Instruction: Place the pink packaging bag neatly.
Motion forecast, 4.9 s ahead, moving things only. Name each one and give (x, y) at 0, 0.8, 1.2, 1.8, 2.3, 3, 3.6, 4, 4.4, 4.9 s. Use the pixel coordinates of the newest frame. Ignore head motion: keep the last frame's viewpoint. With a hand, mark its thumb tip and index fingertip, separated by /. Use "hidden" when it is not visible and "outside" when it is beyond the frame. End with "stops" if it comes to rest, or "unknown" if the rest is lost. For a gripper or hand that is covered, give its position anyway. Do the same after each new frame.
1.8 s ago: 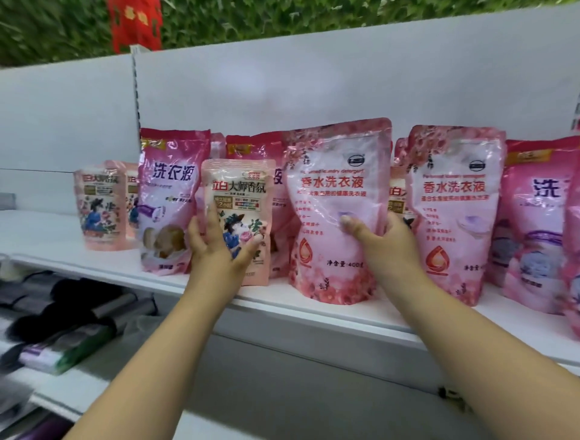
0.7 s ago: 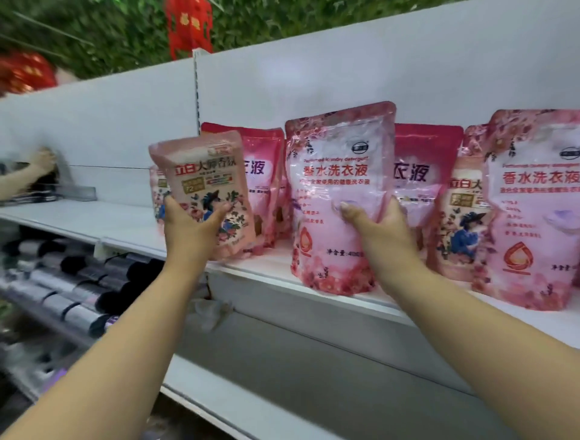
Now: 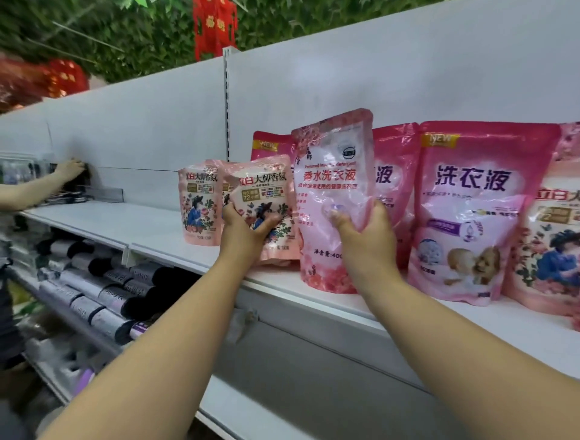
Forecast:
small peach floral detergent pouch: (261, 209) (196, 200) (203, 201) (199, 203) stops
light pink perfumed detergent pouch: (333, 201) (223, 196) (231, 191) (234, 202) stops
light pink perfumed detergent pouch: outside outside outside outside outside outside (400, 213) (402, 210) (407, 148) (399, 152)
small peach floral detergent pouch: (549, 238) (549, 238) (549, 238) (549, 238) (549, 238) (561, 240) (571, 241) outside (414, 238) (408, 237)
left hand: (277, 211)/(237, 200) (209, 203)/(184, 200) (213, 206)/(189, 192) (418, 302)/(402, 288) (513, 362)/(432, 320) (537, 285)/(475, 261) (410, 257)/(388, 238) (441, 257)/(382, 228) (440, 265)/(365, 212) (423, 261)/(368, 224)
right hand: (338, 203)/(363, 186) (231, 197)/(239, 187) (229, 196)/(258, 180) (545, 239)/(545, 239) outside outside outside outside (475, 220)/(463, 235) outside

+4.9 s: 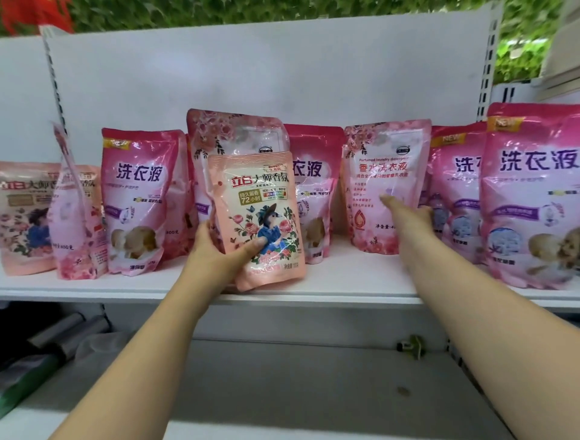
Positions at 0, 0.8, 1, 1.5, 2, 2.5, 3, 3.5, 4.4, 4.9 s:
light pink perfumed detergent pouch: (234, 150) (216, 166) (209, 166) (202, 160) (207, 155) (207, 148) (201, 152) (173, 178) (69, 114) (132, 170)
small peach floral detergent pouch: (259, 220) (261, 218) (242, 217) (217, 202) (212, 196) (212, 195) (210, 195) (199, 204) (83, 118) (164, 178)
light pink perfumed detergent pouch: (386, 187) (331, 200) (297, 202) (273, 208) (281, 213) (284, 209) (280, 209) (265, 213) (183, 141) (206, 203)
pair of peach floral detergent pouches: hidden (377, 194) (377, 194) (377, 194) (375, 199) (370, 197) (385, 175) (397, 215) (294, 200) (253, 204)
left hand: (265, 237)/(225, 214) (253, 223)/(222, 215) (244, 217)/(221, 213) (275, 199)/(195, 190) (277, 207)/(201, 199) (277, 215)/(210, 197) (271, 216)/(208, 199) (244, 212)/(226, 215) (156, 147)/(147, 165) (204, 196)/(173, 200)
right hand: (380, 192)/(413, 205) (353, 195)/(352, 209) (322, 197)/(321, 210) (294, 201)/(292, 220) (367, 176)/(398, 186) (359, 183)/(381, 191) (382, 161)/(388, 179) (390, 188)/(395, 206) (277, 190)/(284, 196) (265, 189)/(273, 199)

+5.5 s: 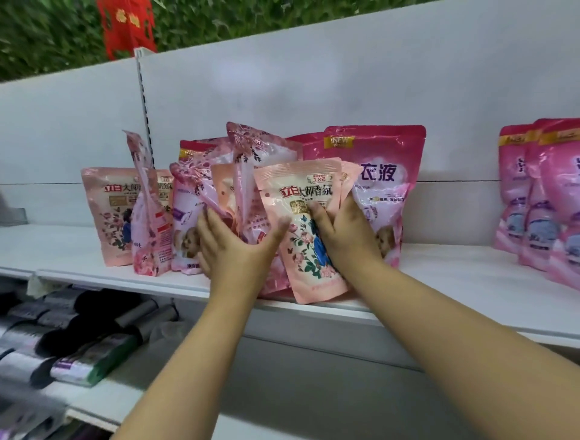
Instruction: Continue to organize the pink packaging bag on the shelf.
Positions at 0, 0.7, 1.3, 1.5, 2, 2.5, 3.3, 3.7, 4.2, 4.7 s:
light pink perfumed detergent pouch: (198, 186) (210, 179) (220, 179) (216, 178) (216, 177) (219, 176) (218, 181) (227, 198) (309, 166) (344, 231)
small peach floral detergent pouch: (225, 192) (232, 188) (243, 187) (239, 186) (239, 185) (241, 184) (238, 184) hidden hidden hidden
light pink perfumed detergent pouch: (256, 204) (267, 183) (282, 183) (281, 178) (277, 181) (281, 174) (274, 173) (281, 162) (361, 142) (440, 144)
pair of peach floral detergent pouches: (306, 230) (316, 229) (328, 229) (325, 230) (323, 229) (323, 229) (322, 229) (321, 227) (385, 214) (449, 224)
magenta baby detergent pouch: (381, 191) (413, 200) (472, 197) (462, 196) (471, 198) (453, 190) (487, 194) stops
left hand: (293, 213)/(205, 199) (292, 222)/(213, 201) (303, 224)/(227, 200) (302, 225)/(225, 199) (299, 224)/(225, 200) (302, 225)/(226, 197) (297, 223)/(225, 207) (293, 211)/(249, 217) (333, 170)/(338, 186) (417, 177)/(415, 192)
right hand: (309, 196)/(325, 188) (421, 195)/(426, 209) (432, 207)/(492, 199) (446, 206)/(484, 192) (457, 204)/(495, 194) (431, 197)/(472, 188) (384, 165)/(371, 194) (320, 226)/(333, 215) (376, 217)/(379, 193) (441, 225)/(435, 209)

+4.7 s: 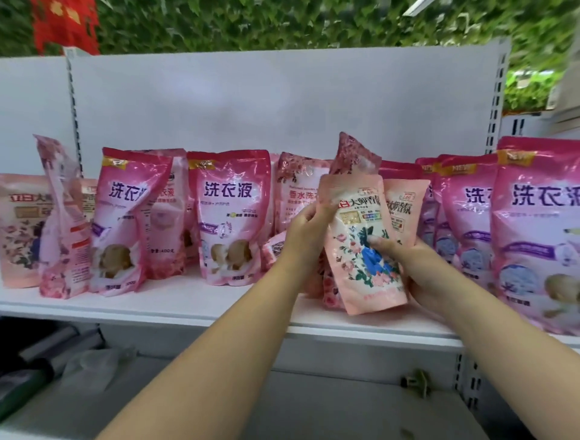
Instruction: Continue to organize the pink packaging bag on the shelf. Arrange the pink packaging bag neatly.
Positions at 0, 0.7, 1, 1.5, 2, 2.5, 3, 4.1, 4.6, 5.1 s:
light pink perfumed detergent pouch: (276, 248) (287, 238) (269, 220) (244, 196) (256, 209) (235, 204) stops
small peach floral detergent pouch: hidden (304, 263) (304, 263) (305, 251) (306, 239) hidden hidden hidden hidden hidden
light pink perfumed detergent pouch: (349, 172) (329, 186) (322, 186) (351, 212) stops
pair of peach floral detergent pouches: (367, 242) (361, 237) (354, 238) (299, 240) (477, 183) (309, 242) (283, 238) (289, 240) (289, 239) (297, 250)
magenta baby detergent pouch: (232, 218) (232, 218) (232, 218) (232, 218) (232, 218) (232, 218) (232, 218) (178, 236) (129, 305) hidden
left hand: (342, 199)/(342, 211) (272, 262)/(270, 232) (264, 233)/(262, 253) (307, 258)/(241, 220) (296, 247)/(237, 218) (311, 284)/(278, 230) (261, 262)/(238, 254) (210, 237)/(190, 233) (169, 281)/(150, 271) (231, 343)/(224, 302)
right hand: (362, 242)/(360, 228) (351, 238)/(362, 227) (342, 236)/(362, 228) (308, 231)/(360, 230) (470, 172)/(430, 173) (311, 230)/(307, 224) (288, 283)/(293, 263) (298, 264)/(309, 275) (294, 265)/(313, 261) (296, 220)/(228, 287)

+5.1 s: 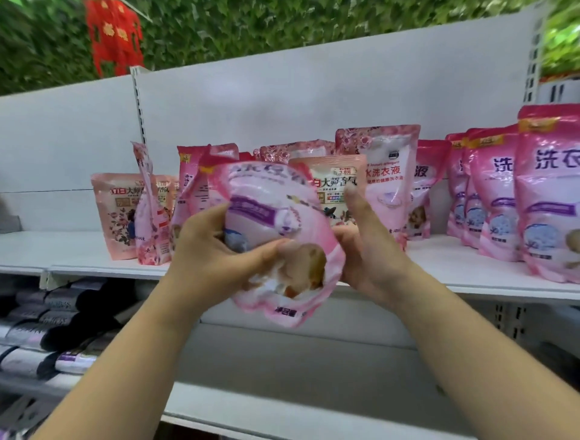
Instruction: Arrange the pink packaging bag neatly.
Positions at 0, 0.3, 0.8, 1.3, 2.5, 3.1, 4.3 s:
light pink perfumed detergent pouch: (384, 186) (384, 186) (384, 186) (384, 186) (356, 196) (352, 198) (347, 185)
pair of peach floral detergent pouches: (335, 191) (335, 191) (335, 191) (335, 191) (296, 213) (303, 202) (307, 213)
magenta baby detergent pouch: (275, 240) (398, 189) (450, 197) (442, 188) (414, 189) stops
left hand: (299, 256)/(292, 234) (397, 236)/(368, 196) (461, 230)/(450, 210) (405, 243)/(400, 212) (382, 239)/(370, 207) (334, 226)/(319, 193) (312, 238)/(260, 203)
right hand: (334, 187)/(284, 243) (396, 158)/(403, 155) (471, 185)/(477, 185) (433, 207)/(464, 201) (401, 201)/(420, 206) (368, 202)/(367, 212) (319, 212)/(345, 198)

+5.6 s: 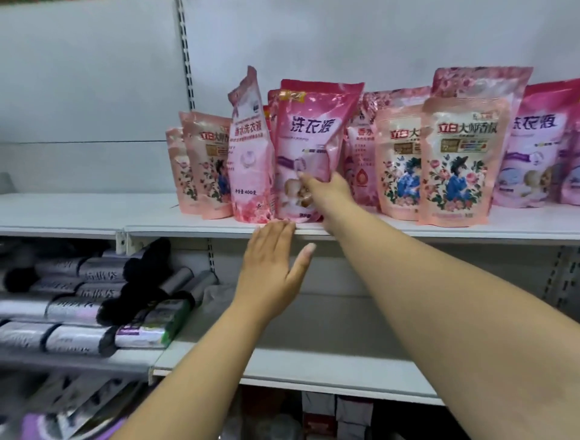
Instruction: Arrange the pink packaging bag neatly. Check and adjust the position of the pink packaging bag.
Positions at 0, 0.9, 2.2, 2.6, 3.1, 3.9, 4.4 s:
pair of peach floral detergent pouches: (460, 163) (460, 163) (460, 163) (460, 163) (460, 163) (462, 163) (487, 166)
magenta baby detergent pouch: (311, 152) outside (548, 146) (567, 149) (537, 148) (570, 145) (570, 145)
left hand: (315, 246)/(292, 219) outside/(551, 142) (556, 201)/(494, 177) outside/(513, 181) (545, 198)/(492, 179) (416, 195)/(375, 161) (397, 179)/(363, 158)
right hand: (298, 171)/(307, 174) outside (566, 129)/(579, 131) outside (560, 140)/(559, 142) (453, 157)/(520, 124) (470, 164)/(476, 161)

